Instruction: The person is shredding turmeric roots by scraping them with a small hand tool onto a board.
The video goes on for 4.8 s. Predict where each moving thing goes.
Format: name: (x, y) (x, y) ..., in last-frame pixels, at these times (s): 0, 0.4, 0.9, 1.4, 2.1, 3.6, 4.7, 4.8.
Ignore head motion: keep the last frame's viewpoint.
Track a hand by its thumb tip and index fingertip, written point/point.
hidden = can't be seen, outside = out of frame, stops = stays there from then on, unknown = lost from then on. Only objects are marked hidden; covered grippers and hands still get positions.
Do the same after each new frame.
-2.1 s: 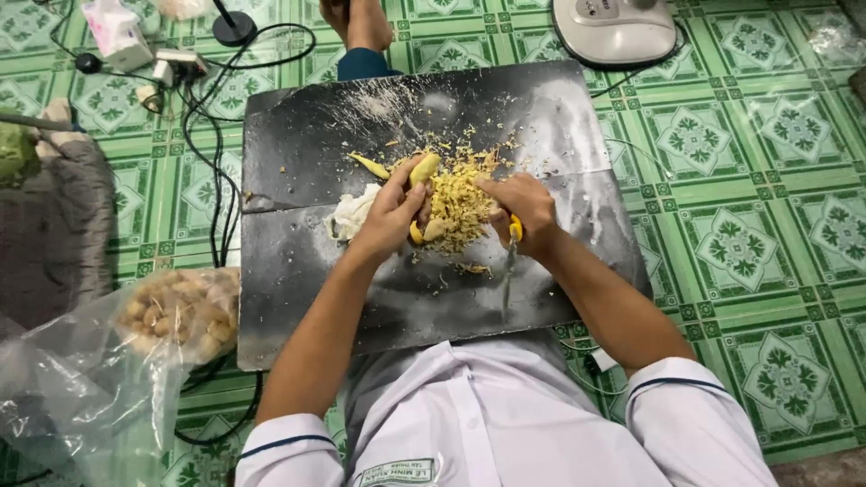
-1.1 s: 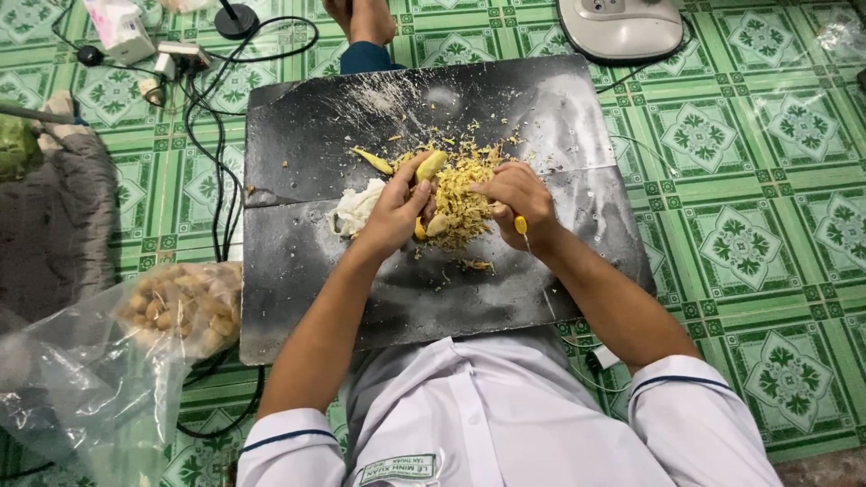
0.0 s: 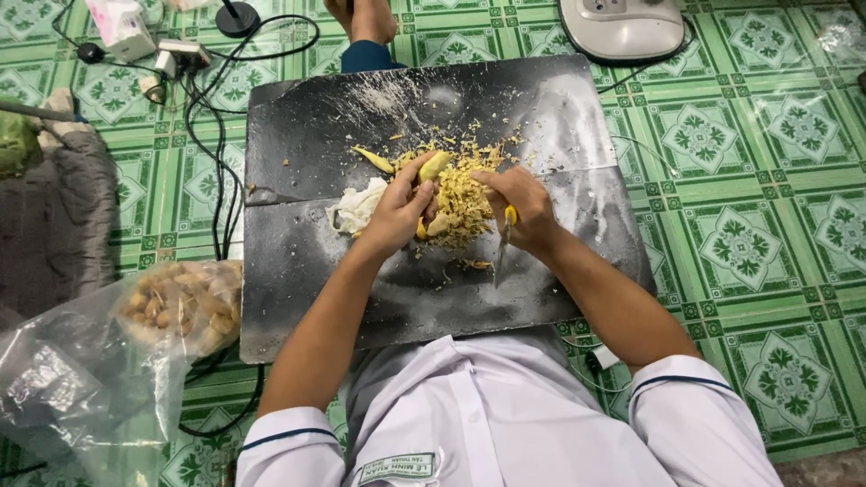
small knife with yellow handle: (505, 237) (479, 178) (465, 168) (455, 174) (451, 168) (449, 166) (451, 176) (452, 179)
thick, partly peeled turmeric root: (433, 168) (433, 169) (432, 171) (437, 181) stops
left hand: (427, 182)/(435, 153) (430, 183)/(439, 153) (429, 185)/(436, 156) (442, 190)/(444, 164) (445, 186)/(448, 173) (446, 189)/(449, 168) stops
right hand: (489, 189)/(475, 172) (469, 191)/(491, 132) (476, 181)/(484, 135) (466, 193)/(471, 138) (467, 185)/(457, 155) (467, 183)/(455, 152) (464, 192)/(462, 147) (463, 194)/(459, 149)

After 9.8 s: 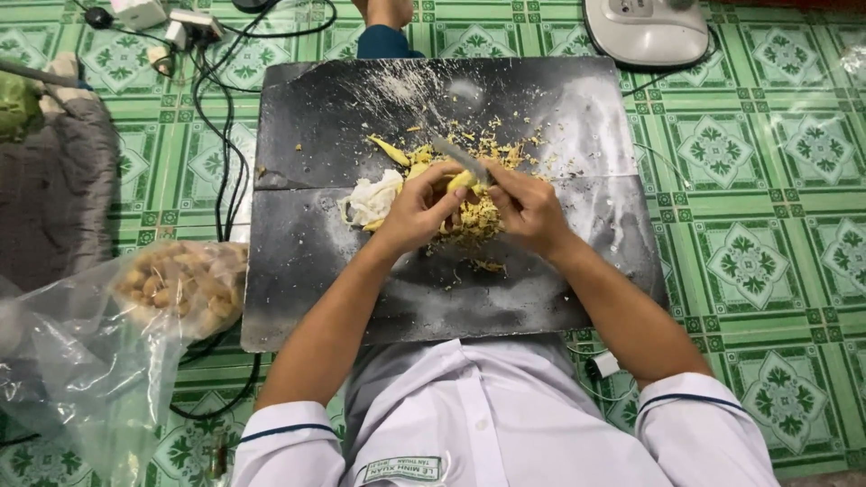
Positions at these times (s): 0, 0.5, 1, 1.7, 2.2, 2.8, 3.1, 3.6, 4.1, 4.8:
small knife with yellow handle: (475, 168) (471, 174) (467, 185) (472, 180) (478, 166) (475, 184) (471, 182) (472, 182) (479, 168) (479, 173)

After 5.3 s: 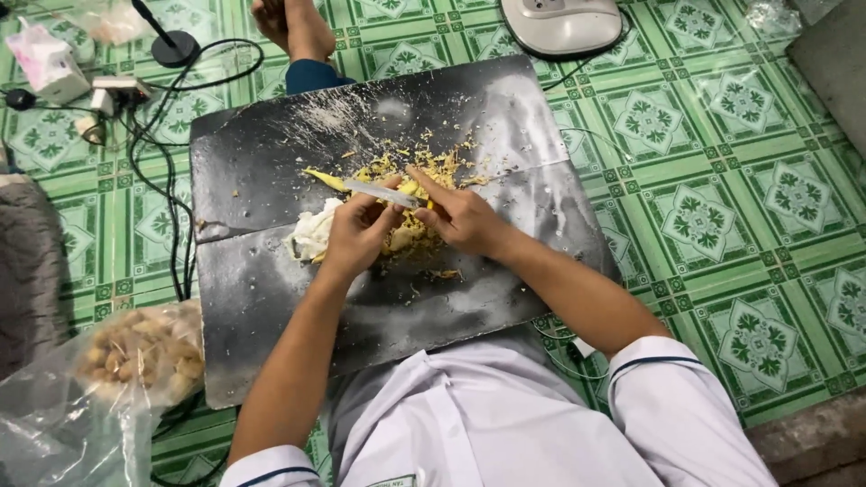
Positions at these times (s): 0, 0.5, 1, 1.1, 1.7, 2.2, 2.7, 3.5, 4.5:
thick, partly peeled turmeric root: (403, 192) (398, 198) (400, 200) (400, 202) (402, 200) (403, 198) (404, 199) (399, 209) (395, 204)
left hand: (400, 208)/(398, 180) (397, 209)/(397, 185) (400, 214)/(402, 186) (401, 214)/(400, 183) (402, 219)/(400, 189) (406, 216)/(399, 188) (403, 217)/(398, 190) (408, 218)/(394, 200) (399, 208)/(398, 192)
right hand: (417, 212)/(407, 163) (414, 212)/(402, 174) (418, 211)/(404, 172) (418, 209)/(405, 169) (417, 213)/(406, 169) (415, 215)/(403, 171) (412, 217)/(401, 168) (414, 210)/(400, 180) (413, 210)/(399, 176)

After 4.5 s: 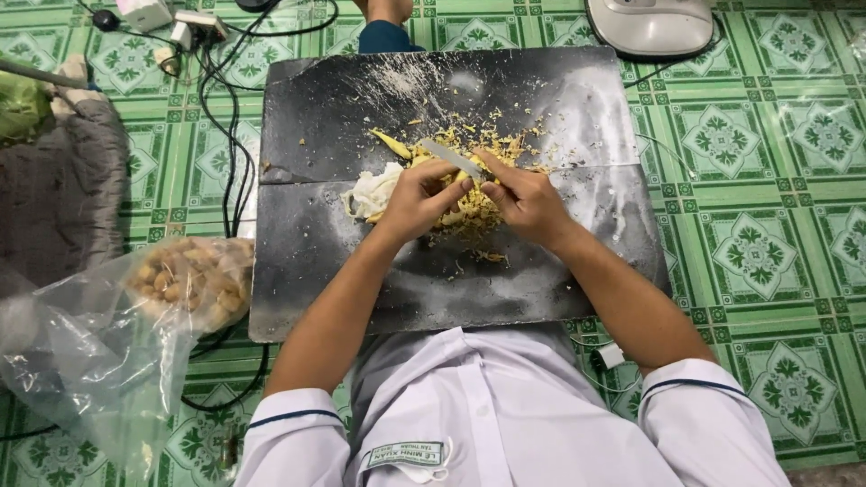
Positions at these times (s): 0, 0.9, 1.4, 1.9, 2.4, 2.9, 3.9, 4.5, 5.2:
small knife with yellow handle: (470, 168) (469, 172) (468, 173) (466, 179) (480, 173) (478, 162) (481, 170) (493, 135) (470, 172)
left hand: (467, 182)/(468, 166) (462, 176)/(469, 166) (455, 172)/(470, 165) (453, 174)/(471, 163) (455, 170)/(472, 185) (451, 168)/(471, 155) (457, 177)/(474, 158) (452, 175)/(466, 144) (447, 175)/(463, 147)
right hand: (484, 186)/(476, 149) (481, 186)/(473, 147) (481, 191)/(476, 149) (478, 194)/(475, 150) (487, 185)/(480, 142) (495, 179)/(480, 143) (490, 181)/(477, 143) (504, 156)/(507, 115) (482, 185)/(474, 140)

